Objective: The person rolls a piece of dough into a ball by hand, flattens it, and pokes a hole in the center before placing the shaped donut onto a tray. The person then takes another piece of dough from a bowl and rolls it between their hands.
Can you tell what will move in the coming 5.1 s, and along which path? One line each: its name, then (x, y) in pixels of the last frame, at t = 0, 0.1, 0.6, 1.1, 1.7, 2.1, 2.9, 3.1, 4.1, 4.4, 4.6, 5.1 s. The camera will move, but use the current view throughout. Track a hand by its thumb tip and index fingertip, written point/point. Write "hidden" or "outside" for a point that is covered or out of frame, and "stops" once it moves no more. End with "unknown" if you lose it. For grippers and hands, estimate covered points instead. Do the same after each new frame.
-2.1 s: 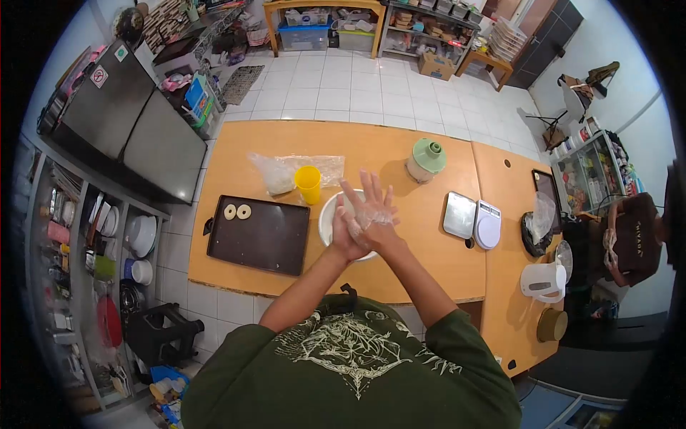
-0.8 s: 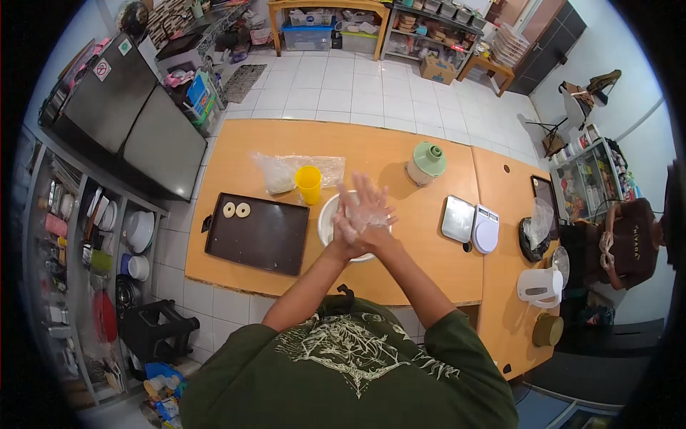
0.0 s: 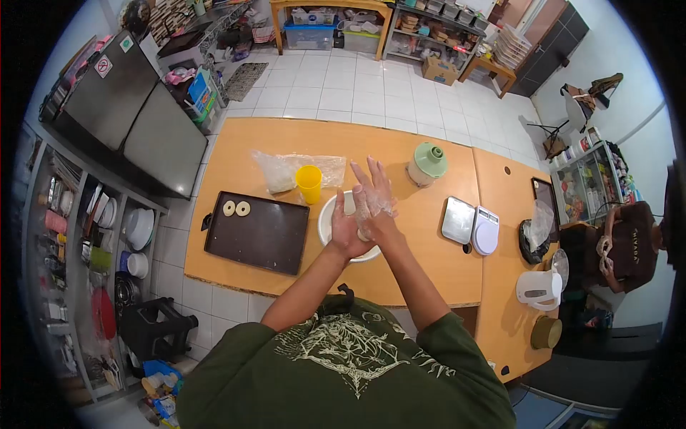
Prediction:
small ball of pale dough: hidden hidden hidden hidden (358, 229) (362, 211) (372, 219) (371, 219) (363, 219) (368, 219) (364, 220) (362, 220)
left hand: (339, 188)/(384, 185) (339, 188)/(382, 181) (332, 190)/(378, 181) (333, 189)/(377, 180) (332, 188)/(379, 185) (349, 184)/(355, 169) (368, 215)/(370, 169) (368, 223)/(369, 159) (347, 207)/(357, 154) (352, 212)/(366, 165) (344, 200)/(361, 152) (343, 198)/(358, 152)
right hand: (355, 184)/(357, 163) (350, 186)/(353, 165) (333, 198)/(343, 169) (348, 194)/(351, 171) (363, 185)/(367, 161) (366, 192)/(363, 175) (400, 191)/(376, 173) (399, 207)/(379, 173) (374, 210)/(368, 181) (395, 207)/(377, 173) (375, 215)/(369, 181) (379, 214)/(367, 179)

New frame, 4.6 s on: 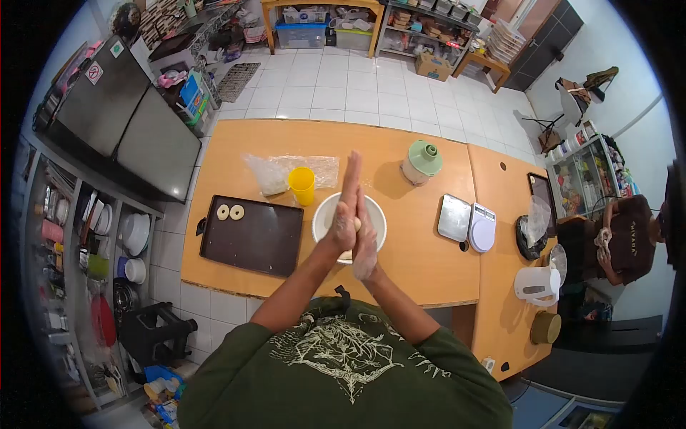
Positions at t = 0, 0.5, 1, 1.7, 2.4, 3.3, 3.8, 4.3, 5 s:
small ball of pale dough: (357, 224) (355, 224) (358, 227) (352, 216) (362, 199) hidden hidden (354, 222) (354, 223)
left hand: (336, 205)/(353, 154) (334, 203)/(350, 154) (340, 206)/(353, 155) (326, 180)/(360, 166) (361, 192)/(359, 170) (321, 178)/(325, 163) (332, 179)/(336, 160) (333, 185)/(342, 168) (327, 196)/(331, 158)
right hand: (368, 220)/(362, 183) (372, 218)/(360, 181) (372, 221)/(363, 183) (396, 196)/(375, 163) (389, 183)/(374, 164) (361, 201)/(341, 183) (361, 200)/(348, 182) (377, 195)/(362, 168) (379, 202)/(359, 175)

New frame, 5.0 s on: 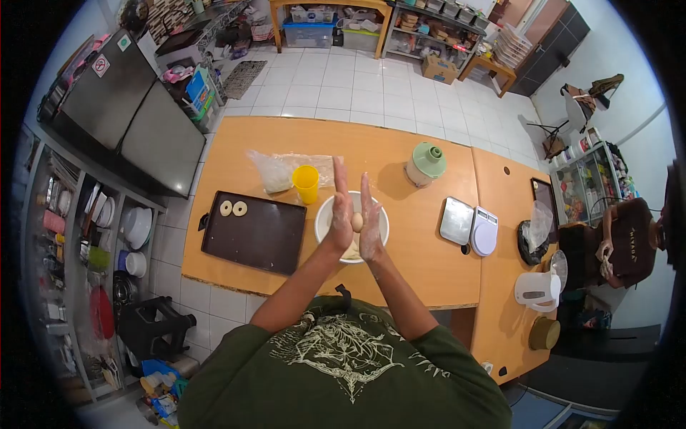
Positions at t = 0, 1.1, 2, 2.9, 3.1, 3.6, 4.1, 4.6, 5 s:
left hand: (332, 194)/(336, 156) (337, 194)/(348, 168) (325, 186)/(342, 157) (337, 196)/(353, 175) (323, 183)/(341, 165) (335, 192)/(347, 172) (338, 196)/(353, 174) (329, 192)/(351, 168) (331, 184)/(349, 167)
right hand: (383, 202)/(364, 174) (393, 207)/(383, 165) (371, 211)/(377, 176) (398, 199)/(386, 163) (382, 216)/(365, 176) (394, 200)/(381, 164) (408, 194)/(392, 160) (390, 198)/(393, 167) (387, 216)/(379, 171)

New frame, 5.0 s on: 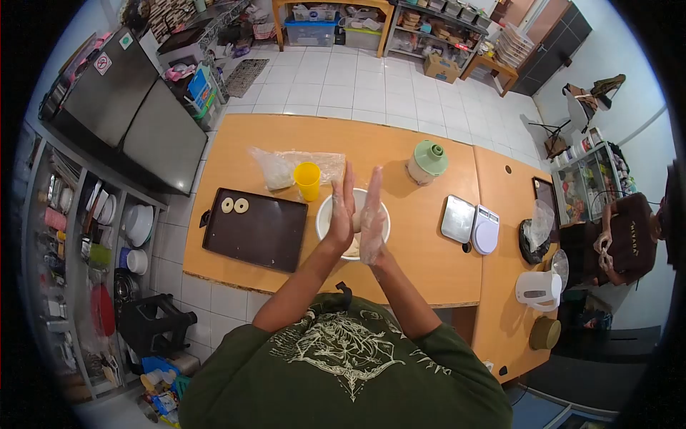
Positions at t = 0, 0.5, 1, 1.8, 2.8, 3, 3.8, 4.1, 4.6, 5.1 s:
left hand: (333, 180)/(351, 163) (346, 197)/(361, 177) (334, 190)/(354, 166) (342, 213)/(352, 166) (320, 190)/(339, 145) (322, 208)/(347, 156) (341, 208)/(360, 171) (318, 173)/(346, 156) (315, 183)/(374, 180) (312, 186)/(367, 185)
right hand: (389, 212)/(381, 167) (406, 198)/(400, 168) (393, 199)/(386, 170) unknown

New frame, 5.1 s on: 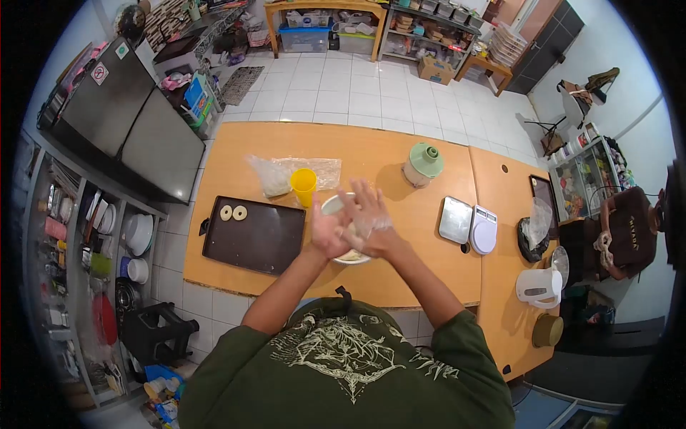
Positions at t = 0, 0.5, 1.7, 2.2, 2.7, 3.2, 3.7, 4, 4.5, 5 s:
left hand: (308, 192)/(362, 189) (327, 199)/(379, 198) (310, 204)/(370, 201) (324, 205)/(388, 203) (322, 195)/(381, 193) (303, 187)/(367, 185) (305, 191)/(367, 191) (311, 197)/(377, 195) (307, 188)/(360, 178) (359, 187)/(345, 144)
right hand: (333, 235)/(338, 190) (325, 228)/(336, 183) (324, 236)/(335, 190) (326, 221)/(342, 182) (311, 245)/(312, 204) (324, 241)/(327, 205) (336, 224)/(341, 195) (322, 242)/(325, 215) (312, 247)/(310, 212) (383, 186)/(340, 172)

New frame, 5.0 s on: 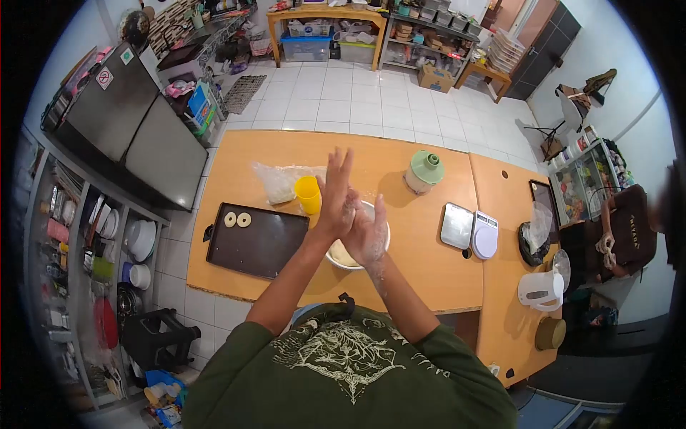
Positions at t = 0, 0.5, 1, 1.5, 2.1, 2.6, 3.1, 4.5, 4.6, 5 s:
left hand: (363, 192)/(349, 151) (373, 213)/(356, 158) (311, 179)/(347, 174) (316, 188)/(365, 187) (324, 200)/(376, 199) (335, 198)/(371, 191) (338, 200)/(374, 197) (334, 201)/(376, 191) (327, 214)/(367, 193) (330, 189)/(367, 186)
right hand: (386, 192)/(344, 179) (375, 203)/(341, 190) (340, 237)/(343, 193) (332, 247)/(333, 210) (349, 221)/(360, 186) (340, 220)/(344, 196) (333, 220)/(332, 194) (345, 219)/(347, 188) (342, 223)/(342, 193) (344, 233)/(341, 213)

